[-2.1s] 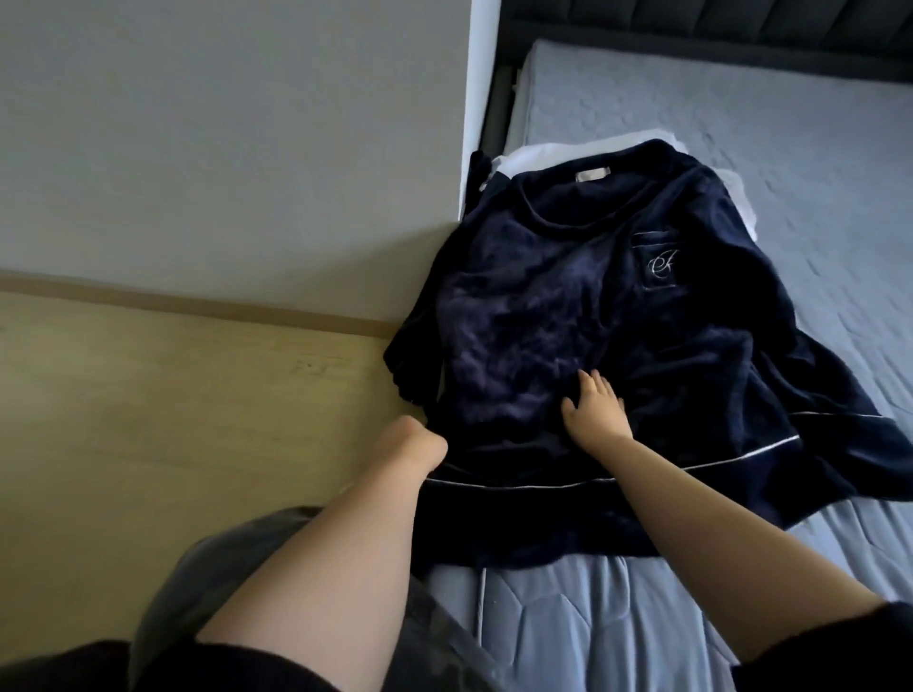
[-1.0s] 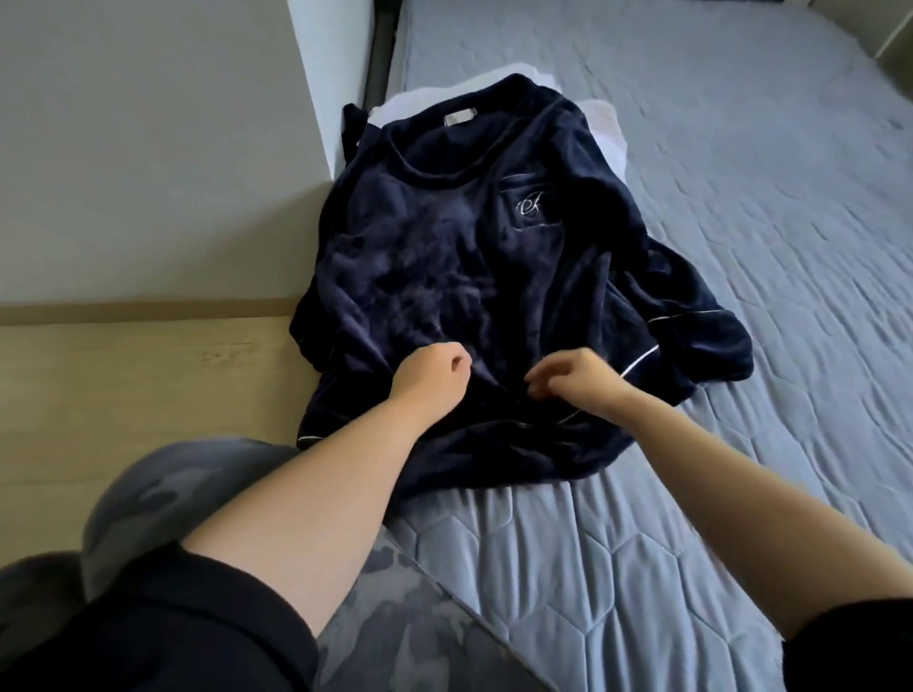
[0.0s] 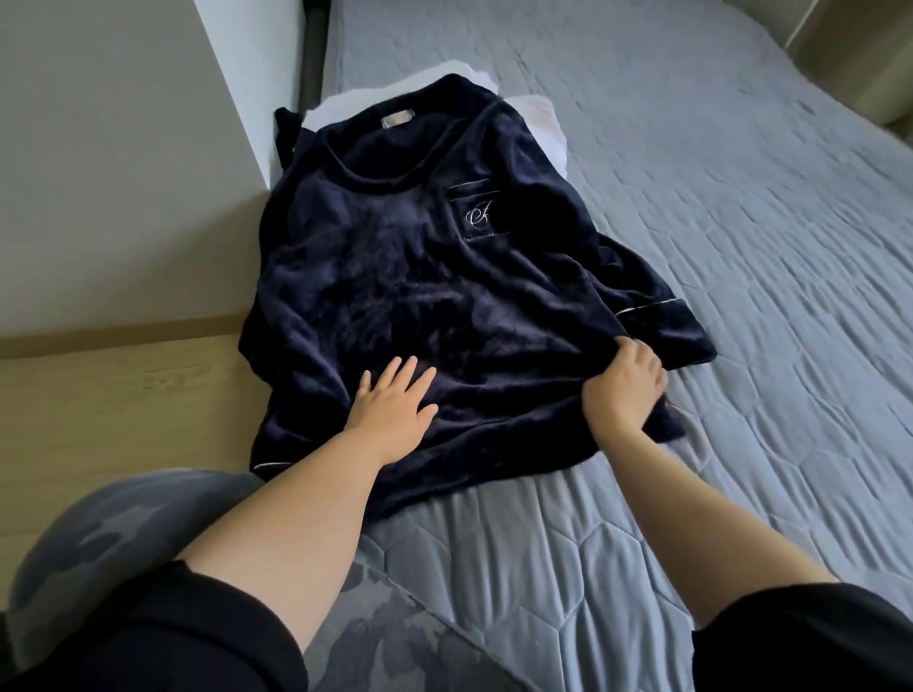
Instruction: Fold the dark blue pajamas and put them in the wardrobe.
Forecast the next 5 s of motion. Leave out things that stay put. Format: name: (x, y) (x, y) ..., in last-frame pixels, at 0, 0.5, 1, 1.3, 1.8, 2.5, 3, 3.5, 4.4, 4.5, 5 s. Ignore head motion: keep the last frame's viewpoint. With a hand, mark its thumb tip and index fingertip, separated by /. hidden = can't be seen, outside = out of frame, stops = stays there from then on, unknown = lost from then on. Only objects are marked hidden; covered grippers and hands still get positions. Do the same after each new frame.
dark blue velvet pajama top: (442, 300) (445, 296) (419, 299) (412, 298) (425, 300) (432, 300) (425, 286) (419, 286) (442, 312) stops
left hand: (432, 400)/(429, 361) (279, 357)/(268, 366) (272, 379)/(284, 381) (236, 378)/(248, 397) (241, 410)/(209, 384) (269, 334)/(292, 349) (221, 287)/(236, 276) (154, 269)/(170, 279) (311, 341)/(334, 293) (311, 351)/(331, 292) (345, 331)/(355, 334)
right hand: (610, 377)/(621, 344) (406, 361)/(410, 327) (300, 320)/(308, 323) (317, 287)/(318, 316) (345, 327)/(355, 288) (322, 302)/(335, 268) (323, 304)/(336, 269) (325, 305)/(335, 270) (502, 227)/(472, 227) (495, 231)/(470, 229) (556, 286)/(525, 272)

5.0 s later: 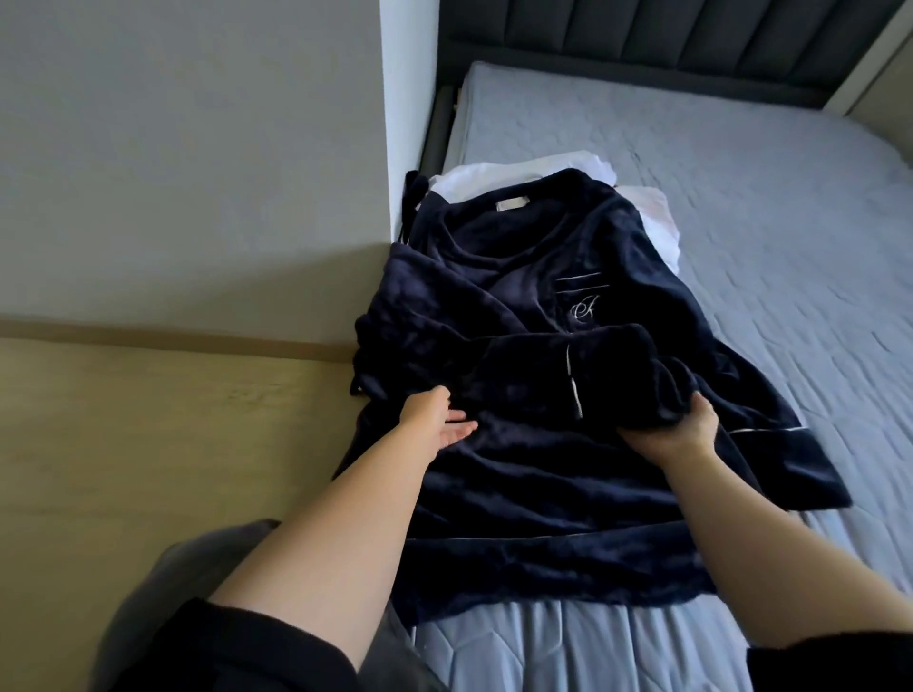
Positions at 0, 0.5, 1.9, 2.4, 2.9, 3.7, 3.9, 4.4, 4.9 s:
left hand: (447, 396)/(454, 399) (464, 427)/(473, 404) (580, 418)/(579, 426) (656, 494)/(608, 456) (650, 520)/(647, 533) (521, 399)/(521, 401) (507, 396)/(511, 397) (416, 324)/(435, 318) (371, 323)/(390, 319)
right hand: (673, 392)/(641, 371) (654, 414)/(631, 401) (646, 434)/(634, 437) (657, 453)/(658, 439) (718, 445)/(711, 439) (698, 475)/(742, 423) (619, 445)/(631, 409) (497, 361)/(520, 334) (495, 371)/(518, 342)

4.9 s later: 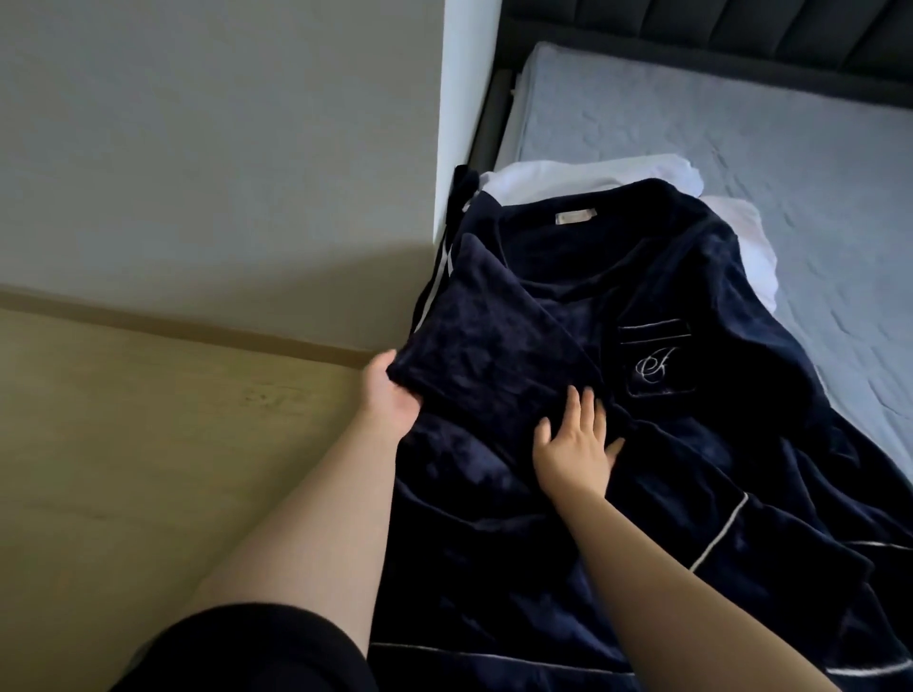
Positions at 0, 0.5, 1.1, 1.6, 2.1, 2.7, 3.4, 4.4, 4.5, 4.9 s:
dark blue velvet pajama top: (606, 442) (612, 450) (612, 463) (604, 463) (622, 481) (601, 474) (583, 456) (601, 469) (604, 477) (606, 476)
left hand: (402, 350)/(424, 347) (527, 417)/(515, 360) (621, 490)/(612, 436) (665, 525)/(670, 473) (491, 390)/(529, 400) (498, 455)/(512, 425) (630, 459)/(604, 379) (507, 535)/(541, 425) (481, 538)/(522, 433) (495, 521)/(486, 504)
right hand: (544, 420)/(574, 385) (582, 418)/(594, 376) (699, 459)/(676, 439) (896, 518)/(862, 521) (680, 492)/(649, 477) (634, 451)/(648, 457) (665, 316)/(642, 330) (610, 474)/(593, 478) (594, 501)/(579, 493) (598, 503)/(566, 505)

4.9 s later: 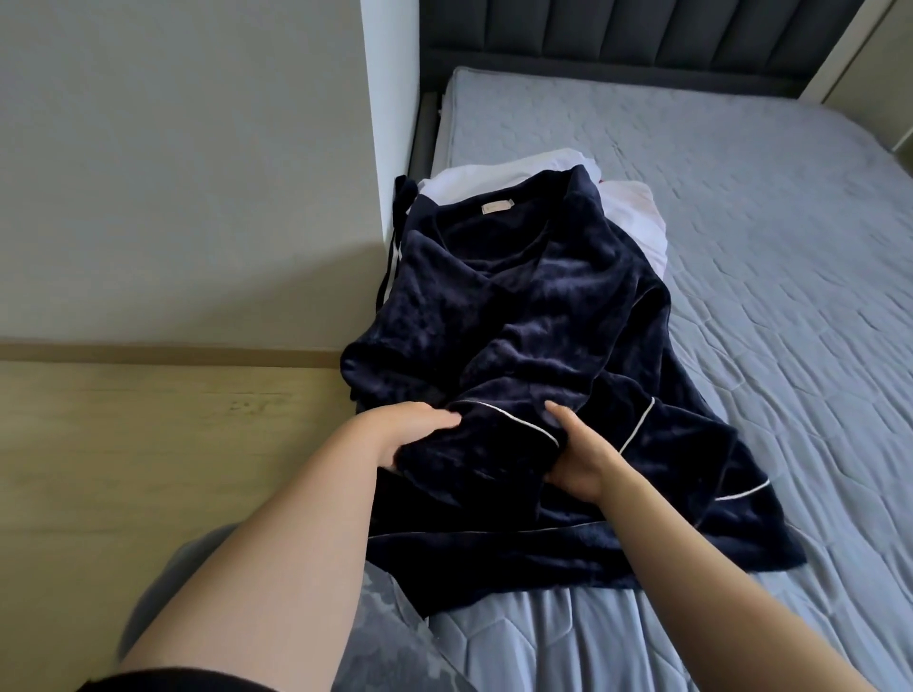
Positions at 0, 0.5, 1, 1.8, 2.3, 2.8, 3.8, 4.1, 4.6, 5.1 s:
dark blue velvet pajama top: (535, 385) (534, 387) (533, 388) (526, 388) (522, 384) (524, 385) (514, 366) (512, 348) (510, 335) (548, 394)
left hand: (456, 429)/(450, 426) (454, 430)/(444, 435) (462, 417)/(454, 409) (492, 405)/(489, 364) (490, 402)/(481, 360) (531, 429)/(534, 386) (431, 300)/(419, 272) (425, 246)/(405, 237) (418, 218)/(411, 206) (420, 348)/(428, 331)
right hand: (533, 407)/(510, 414) (531, 421)/(518, 429) (546, 406)/(548, 416) (552, 403)/(565, 370) (610, 426)/(637, 402) (633, 423)/(670, 402) (534, 288)/(536, 285) (557, 206)/(576, 178) (592, 200)/(590, 190) (659, 319)/(655, 303)

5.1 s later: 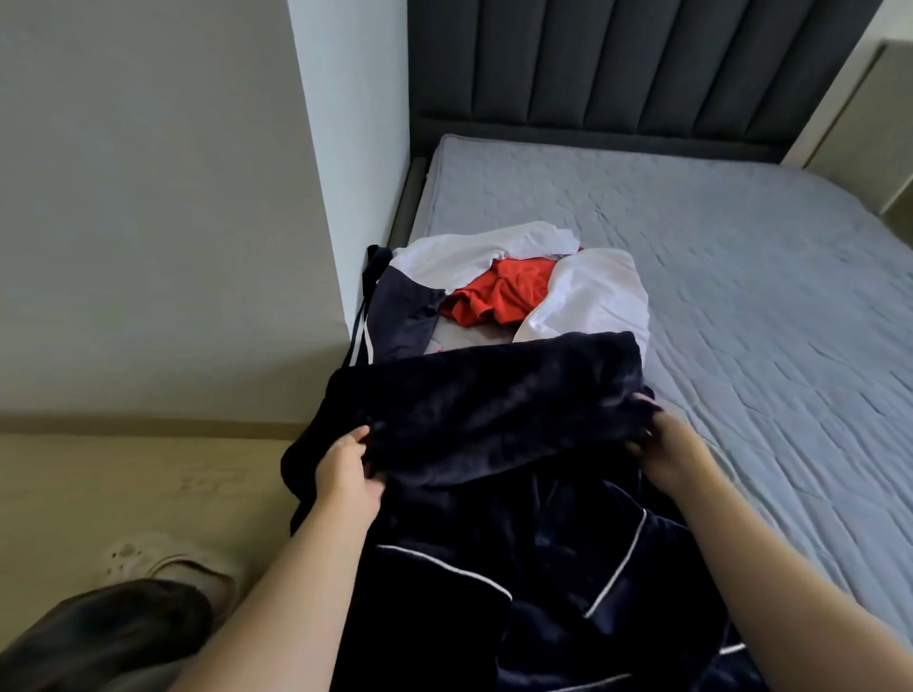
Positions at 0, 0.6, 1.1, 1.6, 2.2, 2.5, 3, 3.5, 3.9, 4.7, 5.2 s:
dark blue velvet pajama top: (506, 507) (501, 523) (500, 516) (484, 504) (480, 505) (485, 500) (487, 508) (492, 469) (512, 447) (516, 532) (507, 524)
left hand: (364, 448)/(373, 428) (352, 419)/(357, 422) (348, 423)/(338, 426) (444, 423)/(436, 385) (391, 405)/(369, 375) (413, 409)/(405, 352) (385, 413)/(378, 381) (355, 318)/(346, 299) (383, 304)/(392, 281) (402, 627)/(384, 604) (478, 503)/(468, 445)
right hand: (633, 417)/(628, 399) (614, 438)/(610, 439) (639, 375)/(632, 388) (511, 404)/(505, 366) (558, 394)/(566, 357) (513, 398)/(484, 341) (547, 400)/(535, 378) (581, 300)/(566, 282) (635, 308)/(620, 286) (631, 633)/(612, 578) (555, 486)/(551, 484)

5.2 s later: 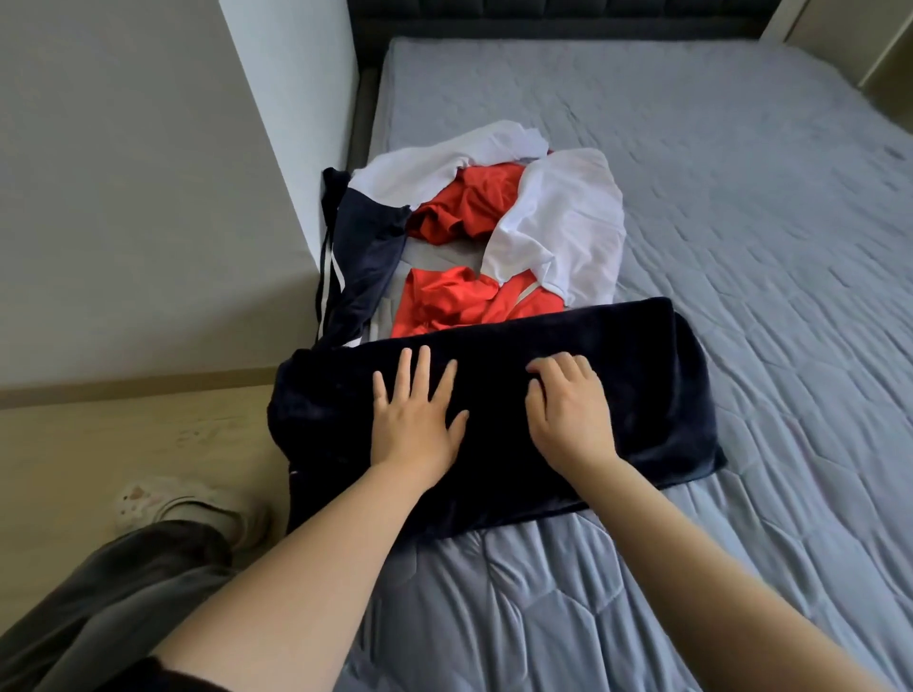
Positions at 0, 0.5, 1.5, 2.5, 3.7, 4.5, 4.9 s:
dark blue velvet pajama top: (492, 421) (483, 427) (513, 416) (515, 417) (501, 419) (366, 431) (420, 399)
left hand: (463, 407)/(448, 354) (458, 409)/(451, 359) (302, 362)/(303, 386) (275, 379)/(257, 354) (328, 406)/(324, 414) (177, 342)/(183, 370) (330, 341)/(353, 311)
right hand: (534, 377)/(531, 378) (618, 348)/(640, 333) (457, 376)/(475, 341) (455, 378)/(473, 342) (461, 390)/(467, 346) (320, 370)/(305, 374) unknown

